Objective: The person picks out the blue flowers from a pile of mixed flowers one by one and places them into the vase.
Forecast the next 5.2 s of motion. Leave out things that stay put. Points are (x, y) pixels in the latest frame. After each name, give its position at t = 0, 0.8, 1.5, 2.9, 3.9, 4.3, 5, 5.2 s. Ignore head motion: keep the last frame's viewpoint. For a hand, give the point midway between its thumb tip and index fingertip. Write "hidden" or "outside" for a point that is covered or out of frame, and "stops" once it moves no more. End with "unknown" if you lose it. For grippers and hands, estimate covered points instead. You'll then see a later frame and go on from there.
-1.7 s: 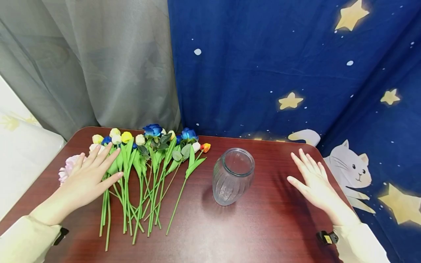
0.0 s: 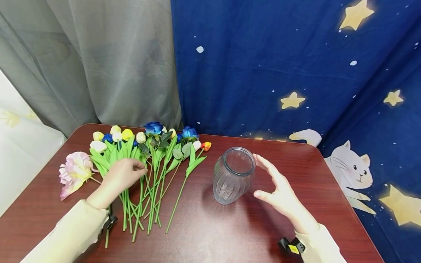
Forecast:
blue rose: (153, 129) (153, 129) (154, 128) (152, 117) (162, 91) (167, 80) (187, 75) (197, 76)
left hand: (142, 172) (141, 184) (141, 185) (145, 177) (157, 172) (162, 173) (177, 179) (181, 182)
right hand: (251, 175) (246, 175) (245, 175) (245, 175) (255, 160) (255, 148) (222, 146) (212, 145)

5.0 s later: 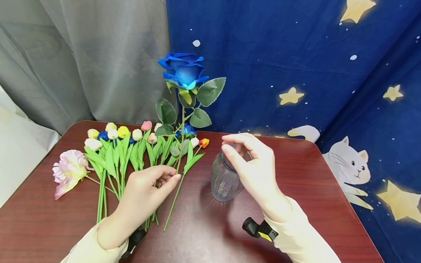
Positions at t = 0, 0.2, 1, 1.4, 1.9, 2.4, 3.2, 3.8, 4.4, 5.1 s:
blue rose: (184, 70) (194, 71) (219, 86) (225, 91) (256, 79) (307, 62) (328, 73) (270, 103) (255, 114) (227, 139)
left hand: (174, 178) (178, 181) (188, 185) (191, 186) (201, 190) (210, 178) (217, 174) stops
right hand: (220, 144) (210, 143) (200, 147) (203, 148) (222, 139) (248, 127) (267, 124) (246, 142) (238, 151) (239, 155)

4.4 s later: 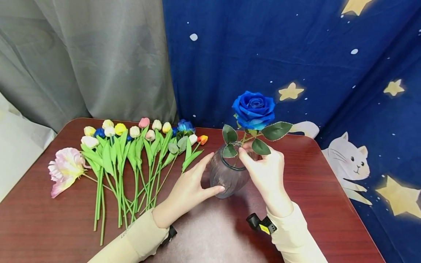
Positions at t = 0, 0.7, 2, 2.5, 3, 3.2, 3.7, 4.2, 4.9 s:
blue rose: (254, 110) (226, 136) stops
left hand: (215, 171) (215, 171) (210, 171) (187, 168) (170, 173) (164, 180) (151, 191) (150, 196) (147, 197)
right hand: (237, 148) (238, 152) (243, 160) (241, 164) stops

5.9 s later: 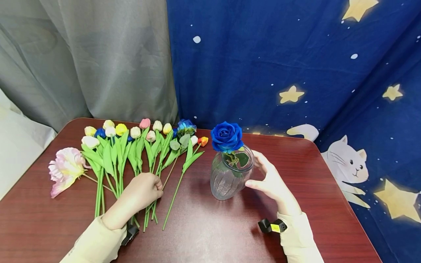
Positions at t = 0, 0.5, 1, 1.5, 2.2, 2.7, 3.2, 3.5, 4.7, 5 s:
blue rose: (187, 128) (188, 126) (192, 122) (195, 107) (198, 89) (204, 77) (204, 59) (211, 47) (264, 44) (281, 60)
left hand: (156, 194) (158, 191) (157, 188) (159, 184) (160, 177) (161, 175) (164, 174) (166, 176) (189, 192) (195, 198)
right hand: (241, 166) (242, 167) (241, 167) (242, 167) (242, 167) (243, 166) (251, 160) (263, 150) (247, 153) (235, 157)

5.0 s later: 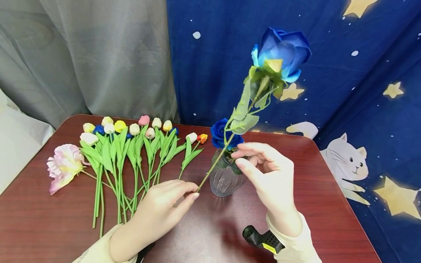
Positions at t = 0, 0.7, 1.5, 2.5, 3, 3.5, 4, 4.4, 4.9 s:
blue rose: (282, 56) (292, 74) (306, 74) (396, 37) (389, 91) (390, 87) (390, 44) (347, 59) (311, 73)
left hand: (194, 194) (201, 198) (210, 195) (210, 172) (214, 170) stops
right hand: (235, 154) (230, 158) (240, 158) (290, 141) (324, 131) (327, 116) (289, 123) (269, 130) (254, 137)

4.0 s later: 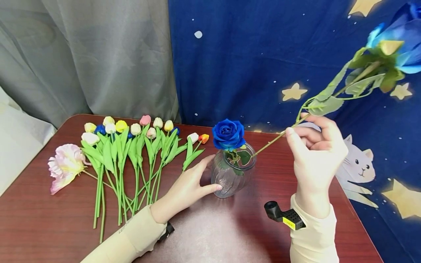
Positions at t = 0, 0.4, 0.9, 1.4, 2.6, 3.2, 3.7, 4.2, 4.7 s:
blue rose: (399, 42) (353, 58) (315, 72) (299, 80) (273, 99) (262, 97) stops
left hand: (215, 171) (215, 171) (215, 171) (215, 171) (216, 171) (215, 171) (215, 171) (212, 172) (198, 168)
right hand: (293, 124) (272, 131) (257, 138) (251, 143) (244, 149) (251, 149) (250, 152) (244, 160) (244, 159)

